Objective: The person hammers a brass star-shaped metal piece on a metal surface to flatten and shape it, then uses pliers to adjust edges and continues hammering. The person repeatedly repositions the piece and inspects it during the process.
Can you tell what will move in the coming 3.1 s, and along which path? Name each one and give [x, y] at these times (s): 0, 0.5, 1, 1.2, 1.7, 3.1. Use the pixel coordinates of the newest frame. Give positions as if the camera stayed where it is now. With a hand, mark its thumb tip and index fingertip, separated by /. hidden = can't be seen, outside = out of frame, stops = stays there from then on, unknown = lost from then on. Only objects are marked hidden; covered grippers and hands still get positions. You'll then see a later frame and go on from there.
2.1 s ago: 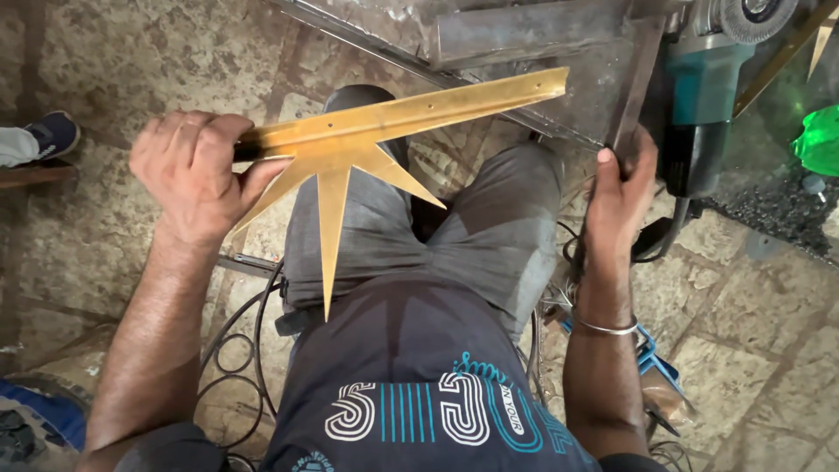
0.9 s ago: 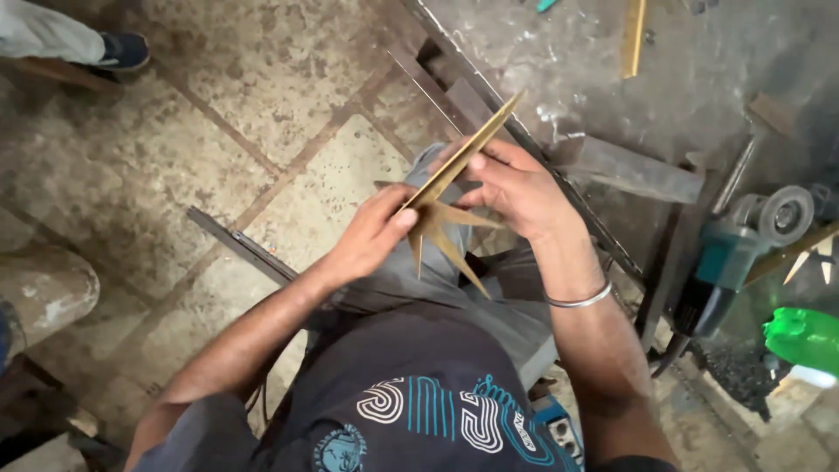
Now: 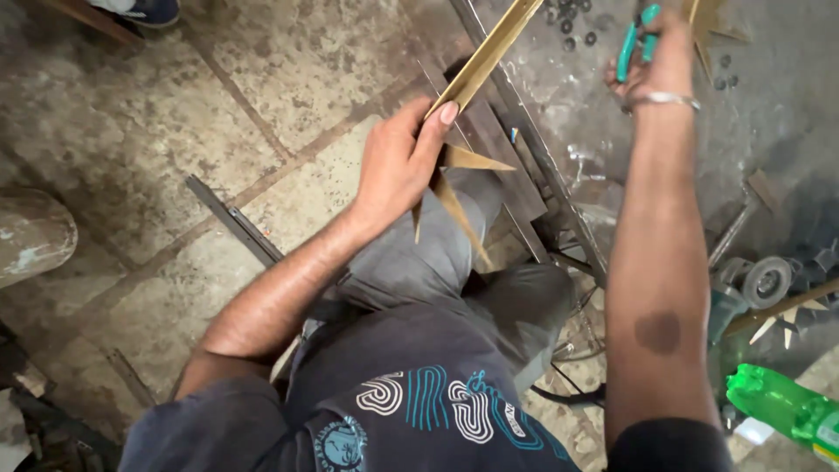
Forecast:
brass half-star piece on an angle strip: [442, 147] [519, 208] [571, 237] [574, 240] [548, 247] [499, 238]
teal-handled needle-nose pliers: [637, 29] [697, 273] [762, 357] [761, 354] [720, 323] [811, 285]
left hand: [449, 108]/[439, 119] [562, 193]/[540, 192] [609, 226]/[575, 215] [615, 230]/[581, 216] [611, 236]/[588, 215] [599, 232]/[570, 236]
right hand: [656, 20]/[647, 25] [666, 294]/[673, 289] [710, 360]/[727, 369] [701, 357]/[724, 368] [669, 326]/[696, 343] [717, 291]/[737, 271]

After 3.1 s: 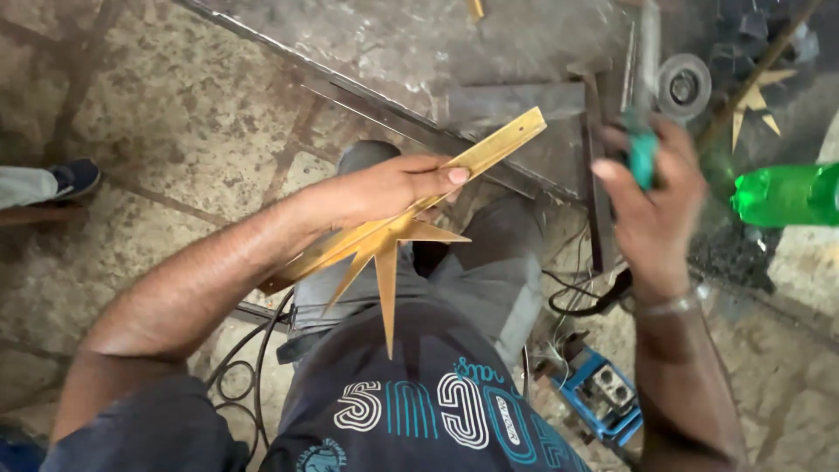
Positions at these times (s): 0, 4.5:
teal-handled needle-nose pliers: [642, 118] [545, 244]
right hand: [592, 167]/[603, 137] [524, 273]/[519, 243]

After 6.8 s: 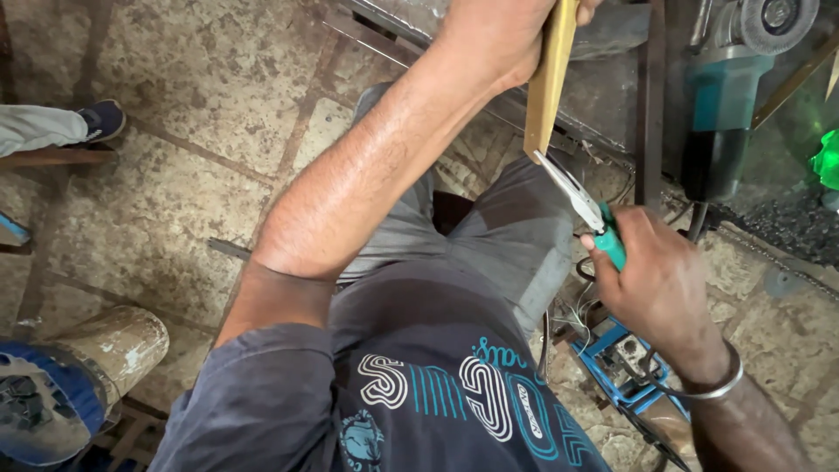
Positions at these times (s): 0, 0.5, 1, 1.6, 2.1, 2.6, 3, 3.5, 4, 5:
brass half-star piece on an angle strip: hidden hidden [452, 36] [509, 93] [514, 107] [513, 113] [453, 46] [476, 118] [494, 153] [346, 74]
teal-handled needle-nose pliers: [596, 223] [597, 204] [669, 72] [676, 75] stops
right hand: [587, 239]/[615, 220] [585, 220]/[606, 196] [643, 99]/[708, 70] [548, 198]/[535, 194] [535, 226]/[527, 208] [536, 230]/[532, 205] [535, 217]/[557, 200] [502, 257]/[509, 255] [496, 269]/[505, 264] [566, 236]/[578, 230]

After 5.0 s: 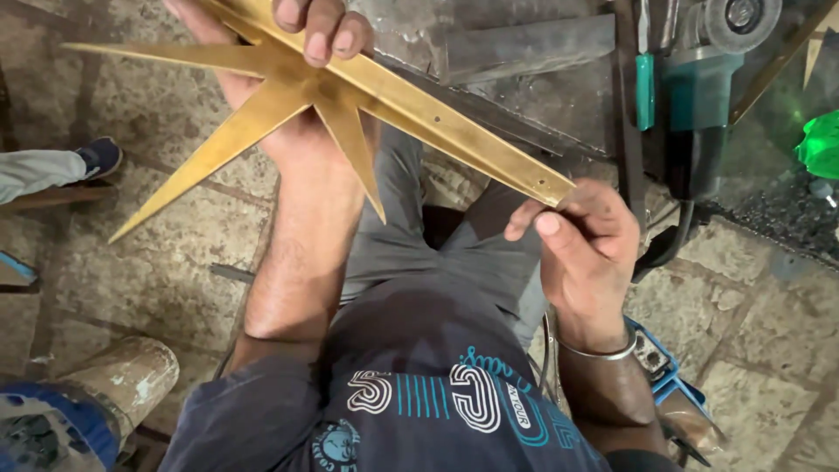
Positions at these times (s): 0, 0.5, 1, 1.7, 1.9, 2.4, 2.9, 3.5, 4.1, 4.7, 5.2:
brass half-star piece on an angle strip: [304, 76] [299, 81] [352, 51] outside outside outside outside [386, 122] [395, 131] [393, 157] [379, 149]
left hand: [180, 19]/[244, 3] [185, 41]/[196, 7] [254, 5]/outside outside outside outside outside [331, 129]/[384, 117] [415, 206]/[403, 159] [383, 180]/[335, 123] [388, 182]/[345, 164]
right hand: [547, 220]/[558, 213] [546, 220]/[558, 206] [582, 168]/[591, 158] [589, 139]/[649, 131] [600, 141]/[660, 131] [613, 130]/[673, 124] [677, 92]/[780, 46] [579, 83]/[590, 57] [552, 101]/[551, 84] [531, 104]/[527, 92] [518, 94]/[516, 73]

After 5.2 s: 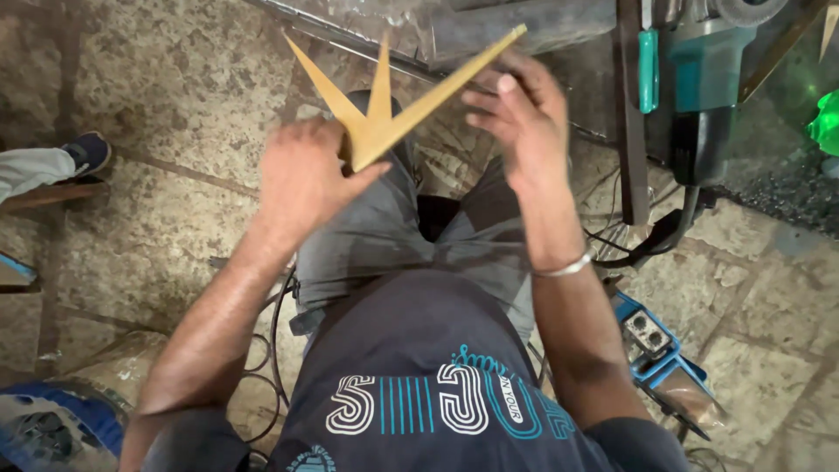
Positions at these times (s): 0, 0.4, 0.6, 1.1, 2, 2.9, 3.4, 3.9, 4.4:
brass half-star piece on an angle strip: [371, 139] [347, 112] [343, 109] [332, 118] [317, 106] [315, 98] stops
dark metal hammer: [632, 102] [632, 72] [632, 71] [627, 97] [535, 108] [531, 110] [541, 112] [534, 109] [620, 139]
left hand: [382, 173]/[337, 155] [357, 148]/[306, 114] [350, 143]/[303, 109] [340, 156]/[291, 123] [333, 139]/[303, 102] [323, 123]/[298, 77] [323, 127]/[300, 86] stops
right hand: [514, 79]/[512, 56] [638, 116]/[671, 91] [624, 126]/[657, 100] [621, 116]/[653, 86] [550, 184]/[572, 153] [552, 185]/[573, 157] [556, 187]/[571, 170] [553, 186]/[572, 161] [584, 192]/[590, 175]

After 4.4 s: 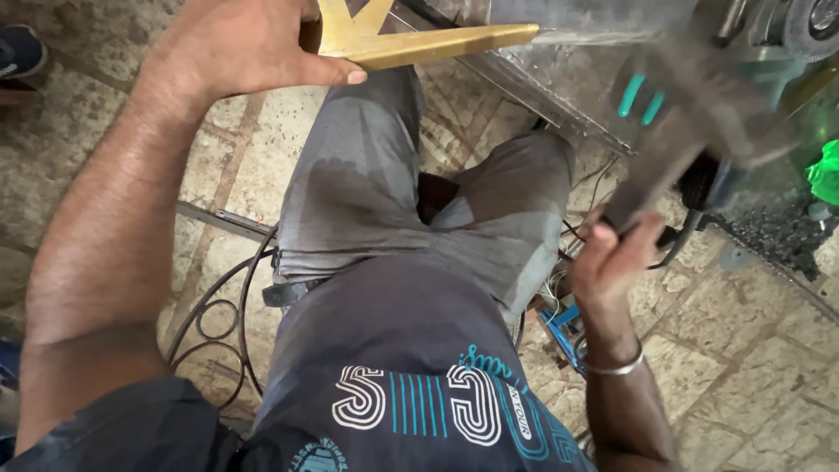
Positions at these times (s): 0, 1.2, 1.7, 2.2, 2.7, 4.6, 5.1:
brass half-star piece on an angle strip: [347, 45] [355, 41] [353, 45] [352, 44] [348, 36] [352, 21] [344, 20]
dark metal hammer: [662, 157] [615, 96] [616, 104] [587, 105] [583, 106] [627, 103] [601, 100]
left hand: [354, 79]/[332, 28] [358, 84]/[328, 26] [360, 86]/[331, 23] [360, 84]/[326, 24] [360, 77]/[323, 8] [354, 66]/outside [348, 65]/outside
right hand: [608, 203]/[615, 187] [601, 178]/[615, 180] [600, 186]/[601, 197] [580, 186]/[599, 175] [579, 182]/[598, 187] [598, 188]/[611, 170] [592, 189]/[595, 184]

